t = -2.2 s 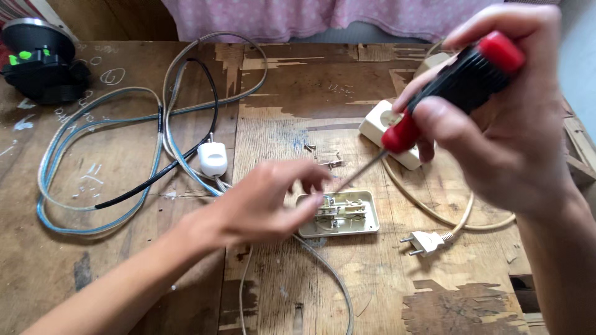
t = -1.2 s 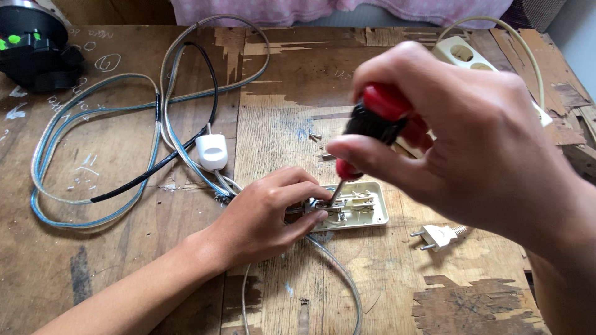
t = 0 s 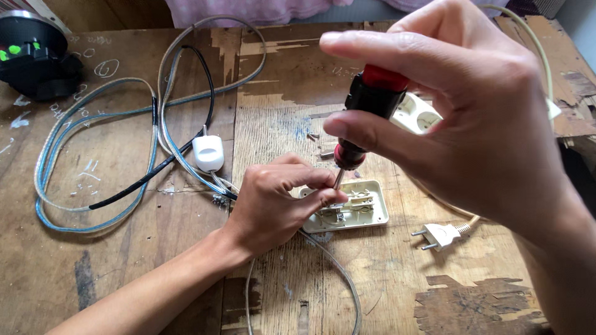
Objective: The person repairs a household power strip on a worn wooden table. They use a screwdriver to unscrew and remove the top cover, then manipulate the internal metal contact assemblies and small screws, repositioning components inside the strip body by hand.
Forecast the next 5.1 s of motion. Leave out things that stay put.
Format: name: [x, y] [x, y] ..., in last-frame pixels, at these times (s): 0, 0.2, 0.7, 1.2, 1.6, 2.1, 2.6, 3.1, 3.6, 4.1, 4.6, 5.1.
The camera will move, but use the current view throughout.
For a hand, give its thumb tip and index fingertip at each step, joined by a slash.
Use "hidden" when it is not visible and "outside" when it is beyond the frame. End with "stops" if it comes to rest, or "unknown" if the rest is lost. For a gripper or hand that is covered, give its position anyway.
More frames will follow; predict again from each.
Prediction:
red and black screwdriver: [367, 114] [349, 122] [346, 134] [329, 126] [349, 139] [343, 133] [363, 127] [352, 124] [355, 124] [366, 119] [333, 110] [249, 78]
open power strip base with metal contacts: [346, 207] [345, 210] [346, 218] [344, 215] [344, 216] [342, 216] [343, 216] [345, 213] [347, 214] [347, 213] [347, 213] [334, 212]
left hand: [336, 195]/[339, 192] [343, 203]/[342, 192] [330, 199]/[339, 188] [334, 201]/[332, 189] [326, 200]/[337, 199] [339, 202]/[327, 193] [335, 199]/[340, 194] [346, 199]/[341, 183] [338, 198]/[342, 182] [338, 196]/[346, 179] [338, 195]/[348, 184] [310, 156]/[314, 151]
right hand: [341, 133]/[337, 57] [347, 137]/[333, 50] [327, 219]/[301, 150] [328, 182]/[322, 158] [338, 190]/[324, 179] [337, 187]/[325, 158] [332, 200]/[326, 181] [340, 176]/[332, 115] [328, 183]/[321, 108] [342, 174]/[333, 103] [341, 169]/[324, 130] [345, 195]/[338, 191]

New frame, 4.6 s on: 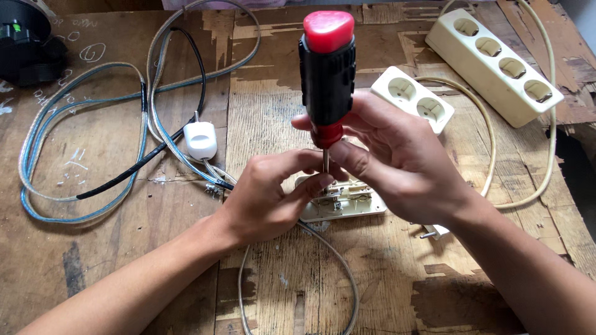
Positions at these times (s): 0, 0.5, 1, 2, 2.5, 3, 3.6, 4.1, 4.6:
red and black screwdriver: [328, 93] [239, 59] [246, 64] [253, 66] [258, 66] [260, 67] [270, 75] [334, 90] [335, 96]
open power strip base with metal contacts: [342, 199] [329, 199] stops
left hand: [332, 183]/[342, 172] [304, 142]/[307, 138] [298, 138]/[300, 135] [302, 141]/[301, 138] [304, 143]/[306, 137] [304, 145]/[306, 139] [316, 157]/[317, 145] [332, 184]/[335, 160] [330, 185]/[332, 158]
right hand: [336, 155]/[318, 114] [340, 184]/[332, 179] [330, 197]/[324, 192] [333, 209]/[326, 191] [326, 201]/[318, 191] [326, 199]/[326, 187] [318, 166]/[322, 132] [322, 158]/[315, 142] [322, 158]/[318, 140]

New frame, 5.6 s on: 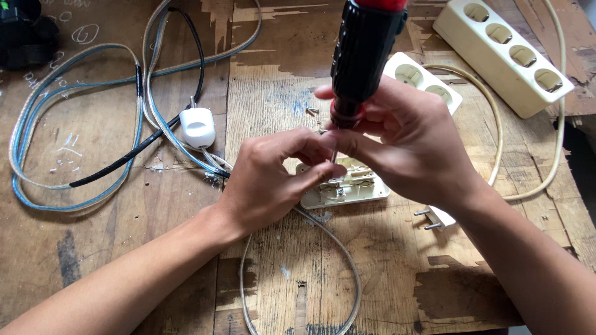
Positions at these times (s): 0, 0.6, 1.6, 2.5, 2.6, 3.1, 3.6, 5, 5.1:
red and black screwdriver: [359, 74] [355, 52] [312, 105] [323, 99] [341, 76] [409, 63] [392, 79] [371, 83] [362, 73]
left hand: [335, 164]/[333, 153] [321, 173]/[335, 169] [310, 189]/[299, 180] [317, 178]/[303, 172] [325, 182]/[321, 165] [320, 187]/[322, 171] [322, 188]/[322, 171] [327, 174]/[330, 166] [332, 173]/[334, 168]
right hand: [331, 144]/[325, 101] [381, 101]/[369, 59] [320, 139]/[321, 124] [331, 134]/[339, 134] [341, 111]/[339, 114] [360, 123]/[357, 99] [348, 136]/[344, 112] [331, 156]/[320, 103] [334, 148]/[328, 89]

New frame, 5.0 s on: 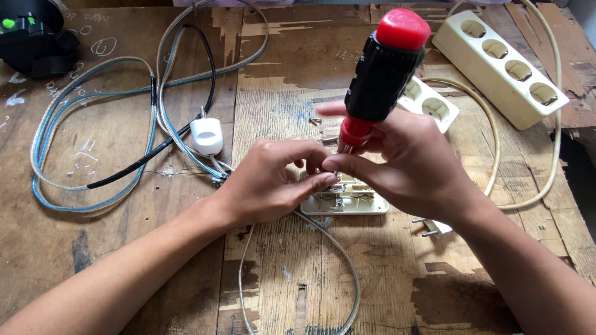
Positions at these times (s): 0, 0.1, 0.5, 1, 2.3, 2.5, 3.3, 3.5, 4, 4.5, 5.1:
red and black screwdriver: [372, 95] [364, 85] [338, 83] [298, 59] [319, 59] [321, 58] [326, 56] [328, 56] [328, 57] [328, 58] [335, 56]
open power strip base with metal contacts: [346, 195] [346, 193] [344, 197] [328, 198] stops
left hand: [330, 182]/[333, 175] [335, 181]/[337, 176] [330, 177]/[339, 168] [315, 155]/[317, 158] [327, 161]/[323, 157] [327, 160]/[323, 157] [327, 159]/[325, 156] stops
right hand: [334, 164]/[324, 113] [337, 157]/[331, 100] [332, 162]/[320, 118] [334, 193]/[333, 189] [340, 195]/[337, 185] [343, 192]/[336, 179] [344, 195]/[333, 181] [339, 190]/[330, 182] [339, 193]/[337, 187] [341, 196]/[334, 185] [355, 198]/[349, 182]

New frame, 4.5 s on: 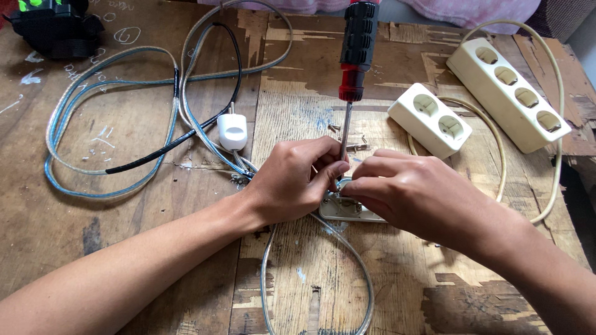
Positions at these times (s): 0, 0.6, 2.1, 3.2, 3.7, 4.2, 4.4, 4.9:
red and black screwdriver: [353, 71] [359, 70] [374, 79] [388, 122] [401, 128] [394, 125] [411, 110] [400, 128]
open power strip base with metal contacts: [348, 205] [348, 205] [365, 204] [369, 208] [367, 205] [367, 206] [368, 206] [366, 200]
left hand: [346, 167]/[340, 165] [343, 169]/[343, 165] [349, 181]/[350, 174] [350, 198]/[355, 192] [339, 191]/[357, 195] [341, 191]/[349, 192] [341, 190]/[353, 189] [341, 187]/[350, 187]
right hand: [352, 204]/[345, 193] [364, 207]/[359, 191] [360, 131]/[369, 105] [373, 177]/[370, 138] [382, 158]/[396, 84] [398, 119]/[372, 75] [378, 130]/[377, 75] [405, 80]/[428, 80]

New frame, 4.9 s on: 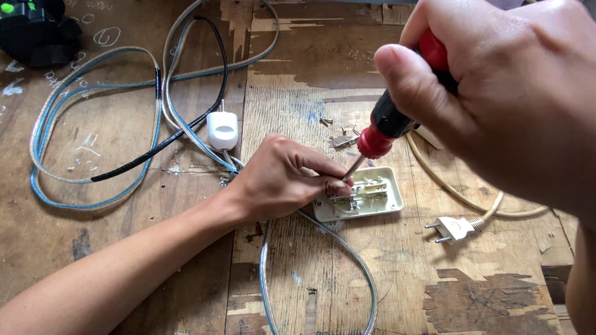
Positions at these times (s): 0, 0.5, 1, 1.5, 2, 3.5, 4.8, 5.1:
red and black screwdriver: [391, 116] [378, 131] [372, 144] [383, 134] [363, 133] [363, 113] [348, 108] [355, 107]
left hand: [336, 181]/[345, 180] [342, 230]/[344, 173] [335, 222]/[345, 178] [335, 223]/[359, 174] [333, 182]/[349, 182] [333, 181]/[343, 182] [335, 182]/[347, 185] [334, 184]/[340, 178]
right hand: [392, 63]/[419, 61] [377, 95]/[409, 79] [373, 157]/[382, 120] [428, 132]/[374, 152] [344, 70]/[310, 25] [317, 136]/[307, 36] [316, 156]/[305, 45] [333, 141]/[333, 20]

